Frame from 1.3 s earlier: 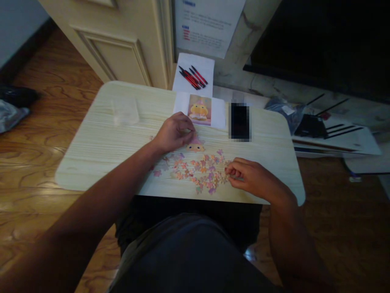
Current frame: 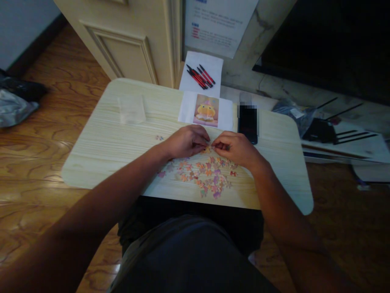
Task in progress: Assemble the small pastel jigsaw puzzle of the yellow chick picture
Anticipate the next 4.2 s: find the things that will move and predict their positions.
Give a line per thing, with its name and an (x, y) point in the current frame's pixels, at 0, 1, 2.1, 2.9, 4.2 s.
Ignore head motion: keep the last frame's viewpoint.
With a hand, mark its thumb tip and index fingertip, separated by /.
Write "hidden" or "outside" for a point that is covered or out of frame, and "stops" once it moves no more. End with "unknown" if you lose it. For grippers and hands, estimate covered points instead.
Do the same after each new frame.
small pale jigsaw piece: (211, 146) (212, 142) (208, 138) (191, 143) (191, 145)
left hand: (206, 148)/(208, 151) (205, 142)/(209, 143) (210, 143)/(208, 138) (189, 145)/(189, 147) (189, 147)/(188, 148)
right hand: (217, 149)/(212, 149) (215, 146)/(215, 145) (207, 140)/(212, 137) (209, 139)/(208, 139) (201, 151)/(192, 150)

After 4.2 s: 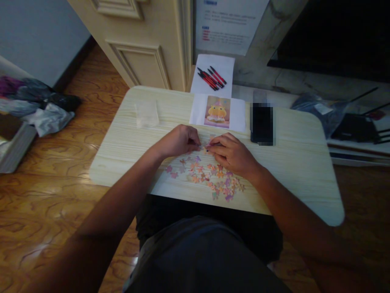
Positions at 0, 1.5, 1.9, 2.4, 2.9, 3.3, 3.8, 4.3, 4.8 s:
left hand: (200, 148)/(199, 149) (199, 147)/(198, 150) (200, 148)/(199, 149) (200, 147)/(201, 146) (200, 149)/(203, 143) (201, 148)/(203, 143) (199, 144)/(201, 140) (189, 143)/(187, 140) (189, 145)/(187, 142)
right hand: (212, 152)/(203, 152) (213, 152)/(203, 151) (214, 152)/(204, 151) (218, 146)/(213, 136) (213, 152)/(209, 133) (213, 153)/(208, 133) (222, 141)/(216, 134) (231, 140)/(228, 143) (244, 169)/(242, 168)

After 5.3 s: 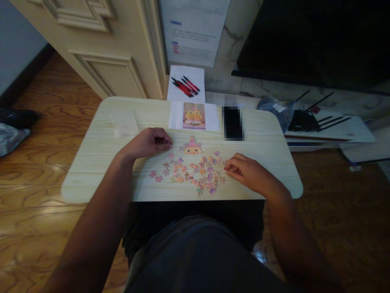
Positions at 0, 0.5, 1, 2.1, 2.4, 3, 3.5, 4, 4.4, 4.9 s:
small pastel pink jigsaw piece: (225, 168) (217, 158) (203, 144) (201, 146) (201, 146) (202, 146) (202, 146) (206, 151) (208, 153) hidden
left hand: (172, 148)/(169, 146) (171, 144)/(171, 144) (182, 145)/(184, 147) (190, 153)/(199, 153) (191, 154)/(199, 155) (191, 155)/(199, 156) (191, 155)/(199, 156) (191, 155)/(199, 154) (187, 151)/(196, 149) (174, 140)/(175, 141)
right hand: (229, 172)/(227, 173) (220, 164)/(217, 162) (202, 146)/(206, 143) (201, 149)/(204, 147) (201, 149)/(204, 148) (201, 149)/(204, 149) (201, 149)/(205, 149) (207, 152)/(208, 152) (210, 153)/(209, 154) (211, 162)/(213, 159)

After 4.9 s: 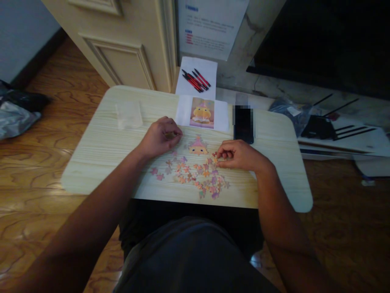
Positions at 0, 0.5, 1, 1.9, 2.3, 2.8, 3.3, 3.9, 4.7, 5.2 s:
small pastel lilac jigsaw piece: hidden hidden hidden hidden hidden hidden (206, 180) (207, 170) (211, 145) (211, 146)
left hand: (180, 137)/(181, 138) (180, 139)/(182, 140) (181, 140)/(183, 140) (180, 138)/(180, 138) (179, 137)/(179, 137) (178, 137)/(180, 138) (179, 138)/(180, 138) (178, 138)/(180, 138) (181, 139)/(183, 141) (189, 145)/(192, 147)
right hand: (216, 164)/(218, 161) (212, 162)/(210, 163) (211, 163)/(206, 165) (209, 165)/(207, 167) (205, 171)/(208, 167) (207, 182)/(207, 181) (211, 181)/(209, 184) (209, 175)/(211, 174) (210, 145)/(211, 141) (209, 146)/(211, 146)

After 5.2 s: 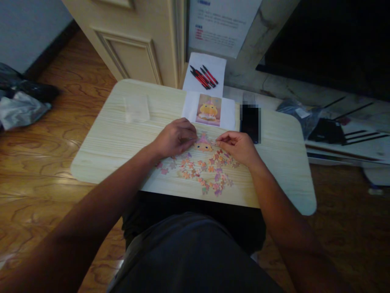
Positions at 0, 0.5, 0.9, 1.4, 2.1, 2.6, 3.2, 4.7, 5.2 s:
left hand: (195, 141)/(197, 143) (201, 150)/(207, 152) (200, 151)/(207, 152) (200, 151)/(208, 153) (200, 151)/(208, 152) (200, 150)/(208, 152) (194, 142)/(200, 141) (189, 133)/(191, 137) (190, 134)/(191, 137)

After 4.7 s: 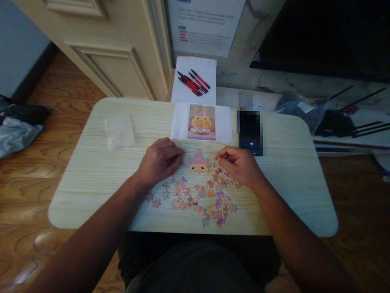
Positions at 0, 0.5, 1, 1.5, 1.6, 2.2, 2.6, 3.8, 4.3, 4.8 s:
left hand: (182, 154)/(185, 157) (183, 155)/(185, 158) (178, 150)/(181, 154) (175, 148)/(178, 149) (174, 147)/(178, 150) (167, 164)/(171, 165) (169, 191)/(173, 179) (179, 204)/(184, 185) (177, 202)/(183, 190) (177, 203)/(183, 190)
right hand: (217, 161)/(217, 163) (219, 163)/(220, 166) (224, 165)/(224, 168) (224, 166)/(224, 168) (225, 166)/(224, 168) (232, 176)/(228, 175) (229, 190)/(226, 176) (225, 196)/(221, 187) (233, 190)/(225, 187) (233, 189)/(226, 188)

